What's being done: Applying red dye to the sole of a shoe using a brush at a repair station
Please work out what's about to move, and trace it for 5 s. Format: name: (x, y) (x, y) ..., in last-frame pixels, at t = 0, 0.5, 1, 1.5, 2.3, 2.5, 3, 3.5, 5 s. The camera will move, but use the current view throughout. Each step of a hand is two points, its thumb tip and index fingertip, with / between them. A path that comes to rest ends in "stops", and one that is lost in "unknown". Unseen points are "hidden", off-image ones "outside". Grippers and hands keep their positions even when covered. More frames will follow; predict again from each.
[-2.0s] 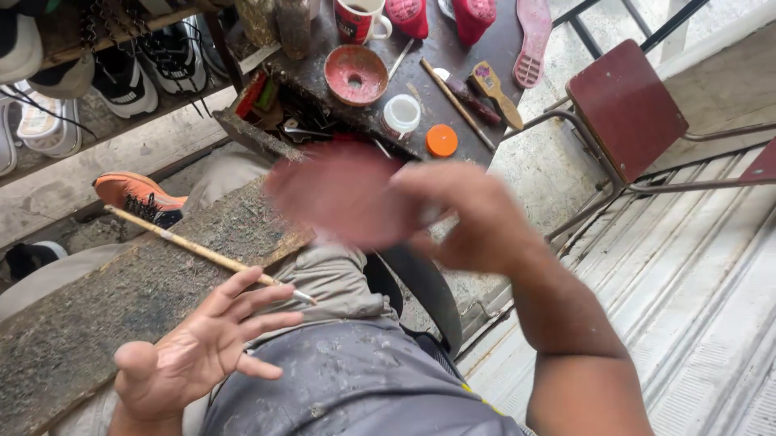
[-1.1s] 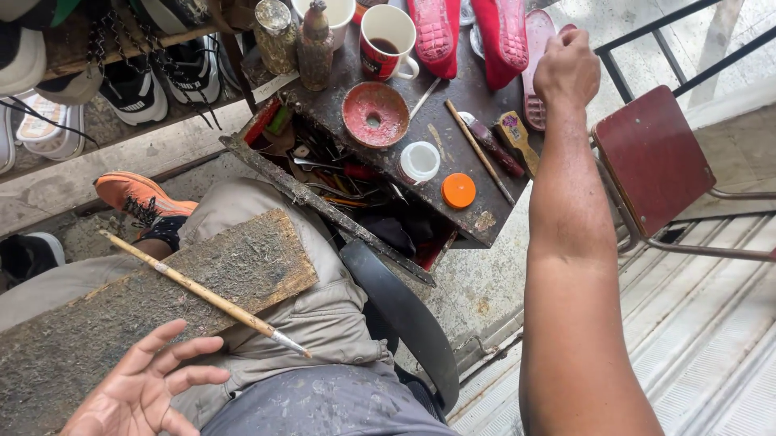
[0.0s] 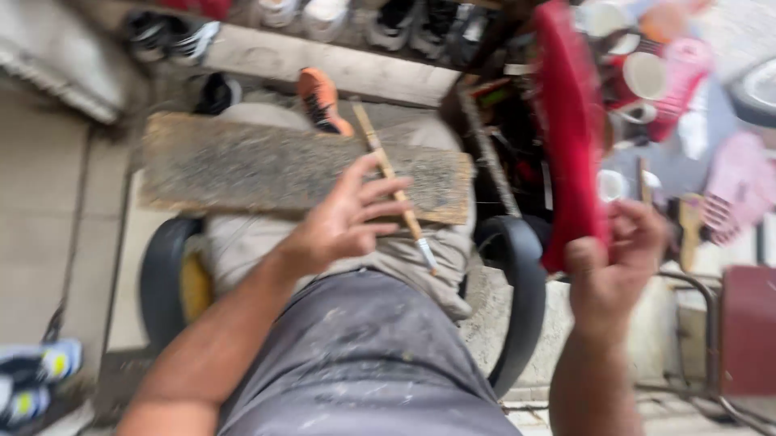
red shoe: (572, 133) (319, 199) (338, 206) (339, 230) (360, 243) (361, 243) (362, 239) (383, 242) (392, 252)
long wooden-handled brush: (394, 188) (399, 169) (542, 211) (760, 235) (768, 223) (774, 219) (712, 238) (639, 226) (551, 243)
left hand: (365, 243)/(376, 160) (237, 179)/(321, 187) (268, 173)/(350, 184) (311, 194)/(380, 186) (365, 181)/(419, 195) (367, 181)/(421, 194) (357, 183)/(414, 188) (354, 200)/(411, 193) (374, 216)/(395, 193)
right hand: (583, 240)/(619, 209) (403, 259)/(419, 234) (481, 245)/(504, 223) (660, 198)/(668, 187) (646, 201)/(644, 187) (645, 200)/(647, 186) (665, 202)/(668, 209) (578, 214)/(607, 233) (447, 222)/(476, 221)

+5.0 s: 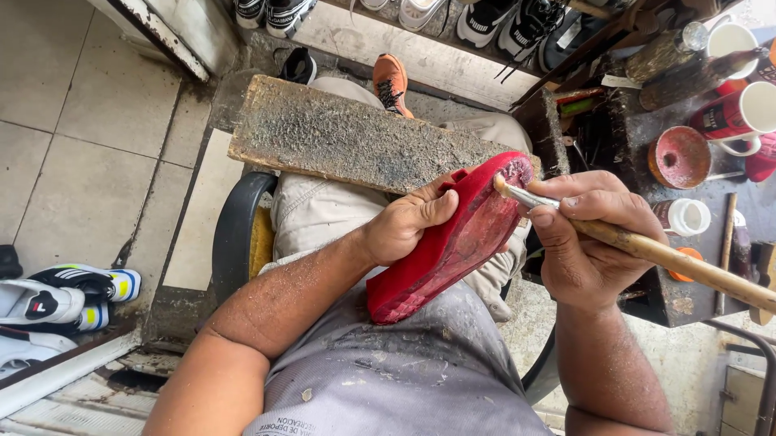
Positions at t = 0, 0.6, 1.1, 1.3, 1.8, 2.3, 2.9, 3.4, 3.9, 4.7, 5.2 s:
long wooden-handled brush: (643, 246) (661, 257) (666, 248) (661, 247) (636, 241) (650, 233) (648, 237) (616, 236) (587, 248) (580, 237) (594, 243)
left hand: (453, 197)/(476, 179) (453, 203)/(492, 187) (458, 210)/(493, 191) (459, 210)/(493, 192) (454, 206)/(487, 191) (454, 205)/(484, 191) (454, 207)/(483, 192) (455, 202)/(488, 192) (451, 185)/(480, 180) (450, 181)/(477, 187) (447, 186)/(466, 184)
right hand: (539, 208)/(570, 212) (561, 212)/(575, 216) (571, 217)/(586, 215) (564, 217)/(580, 214) (542, 217)/(556, 220) (554, 205)/(571, 207) (548, 210)/(566, 210) (525, 217)/(535, 220) (497, 226)/(502, 232) (489, 219)/(495, 225) (500, 218)/(506, 226)

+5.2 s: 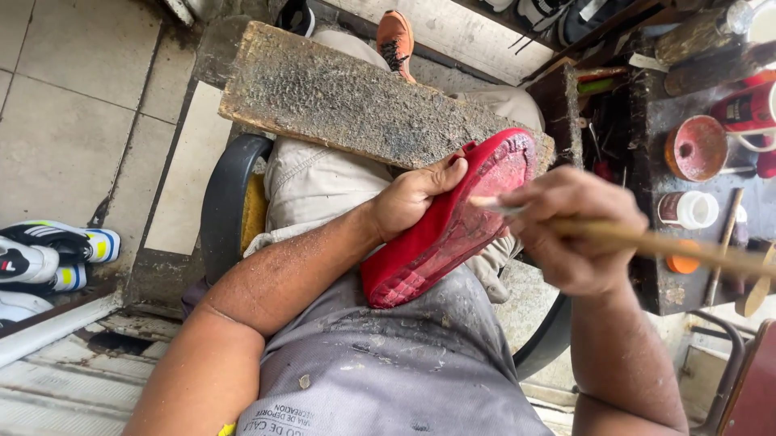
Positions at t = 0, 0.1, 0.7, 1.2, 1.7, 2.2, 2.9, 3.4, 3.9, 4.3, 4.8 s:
red shoe: (451, 220) (455, 223) (454, 229) (453, 224) (451, 221) (449, 217) (443, 206) (473, 203) (467, 199) (462, 212) (464, 208)
long wooden-handled brush: (630, 239) (666, 199) (690, 186) (655, 181) (612, 200) (587, 239) outside outside (707, 244) (622, 201) (591, 215)
left hand: (463, 163)/(483, 162) (461, 166)/(478, 168) (462, 177)/(477, 167) (465, 174)/(495, 164) (460, 168)/(479, 168) (459, 159)/(481, 164) (444, 191)/(451, 197) (472, 193)/(493, 173) (453, 198)/(484, 172) (445, 217)/(478, 194) (449, 207)/(478, 189)
right hand: (526, 204)/(533, 213) (560, 176)/(579, 184) (589, 167)/(611, 161) (565, 163)/(591, 157) (521, 195)/(537, 188) (478, 236)/(488, 237) (743, 219)/(757, 216) (764, 233)/outside (761, 273)/(743, 245) (534, 190)/(564, 183) (516, 200)/(545, 198)

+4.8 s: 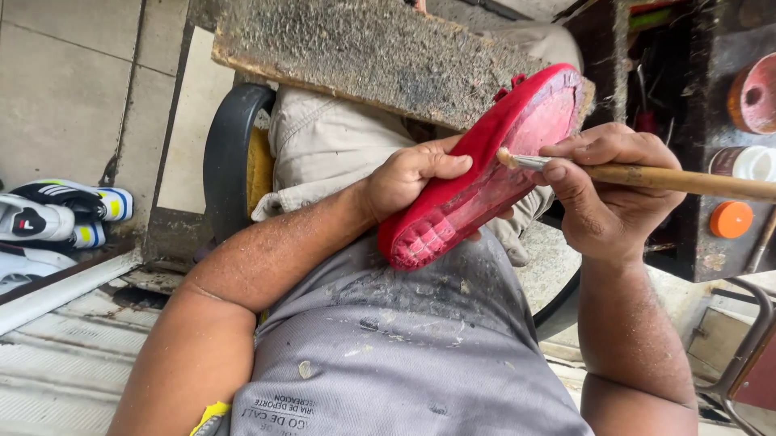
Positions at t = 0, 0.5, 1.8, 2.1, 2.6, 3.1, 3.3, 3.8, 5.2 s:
red shoe: (483, 167) (478, 156) (476, 185) (473, 169) (471, 164) (470, 167) (468, 163) (469, 159) (471, 186)
long wooden-handled brush: (640, 177) (598, 235) (630, 230) (586, 255) (585, 286) (606, 270) (597, 240) (597, 269) (649, 216)
left hand: (466, 165)/(501, 145) (463, 152)/(488, 133) (466, 176)/(497, 166) (464, 163)/(490, 147) (464, 158)/(490, 136) (460, 161)/(486, 137) (460, 162)/(489, 138) (461, 152)/(486, 126) (456, 188)/(494, 164)
right hand: (547, 159)/(583, 156) (498, 200)/(527, 203) (530, 202)/(548, 205) (489, 216)/(509, 222) (472, 218)/(488, 227) (504, 200)/(524, 208) (504, 191)/(526, 201) (489, 198)/(506, 209) (535, 196)/(542, 198)

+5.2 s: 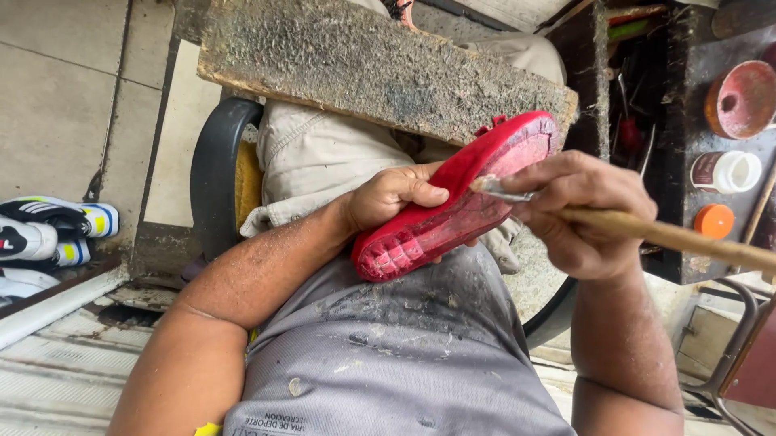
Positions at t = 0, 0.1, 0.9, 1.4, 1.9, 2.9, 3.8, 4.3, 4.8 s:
red shoe: (458, 197) (459, 194) (456, 167) (456, 187) (461, 192) (455, 154) (453, 139) stops
long wooden-handled brush: (630, 226) (625, 205) (560, 304) (714, 192) (734, 180) (581, 250) outside outside (674, 191)
left hand: (443, 200)/(480, 174) (443, 196)/(482, 170) (443, 168)/(471, 142) (432, 197)/(467, 175) (429, 207)/(470, 201) (451, 147)/(473, 127) (401, 135)/(414, 125) (391, 130)/(395, 121) (405, 176)/(406, 143)
right hand: (520, 209)/(527, 210) (530, 181)/(554, 186) (440, 255)/(441, 258) (571, 148)/(603, 163) (602, 155)/(637, 149) (492, 245)/(497, 242) outside outside (620, 213)/(662, 203)

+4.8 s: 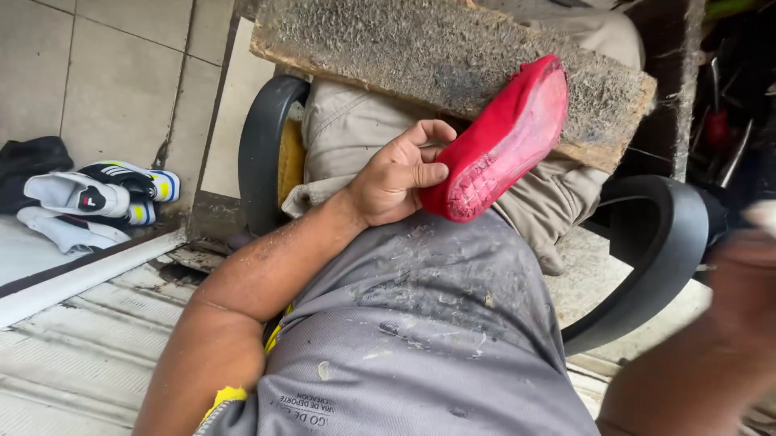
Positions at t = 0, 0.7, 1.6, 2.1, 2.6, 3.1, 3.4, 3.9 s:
long wooden-handled brush: (764, 216) (617, 227) (584, 312) (603, 230) (592, 256) (584, 273) (587, 231) (594, 251)
left hand: (445, 174)/(449, 139) (447, 190)/(451, 154) (446, 192)/(450, 158) (444, 195)/(447, 162) (448, 197)/(449, 164) (449, 197)/(448, 164) (440, 192)/(436, 165) (443, 190)/(442, 162)
right hand: (689, 234)/(746, 229) (506, 199)/(534, 195) (469, 254)/(477, 262) (501, 205)/(527, 203) (479, 230)/(503, 231) (467, 236)/(484, 242) (488, 227)/(511, 222) (479, 238)/(509, 236)

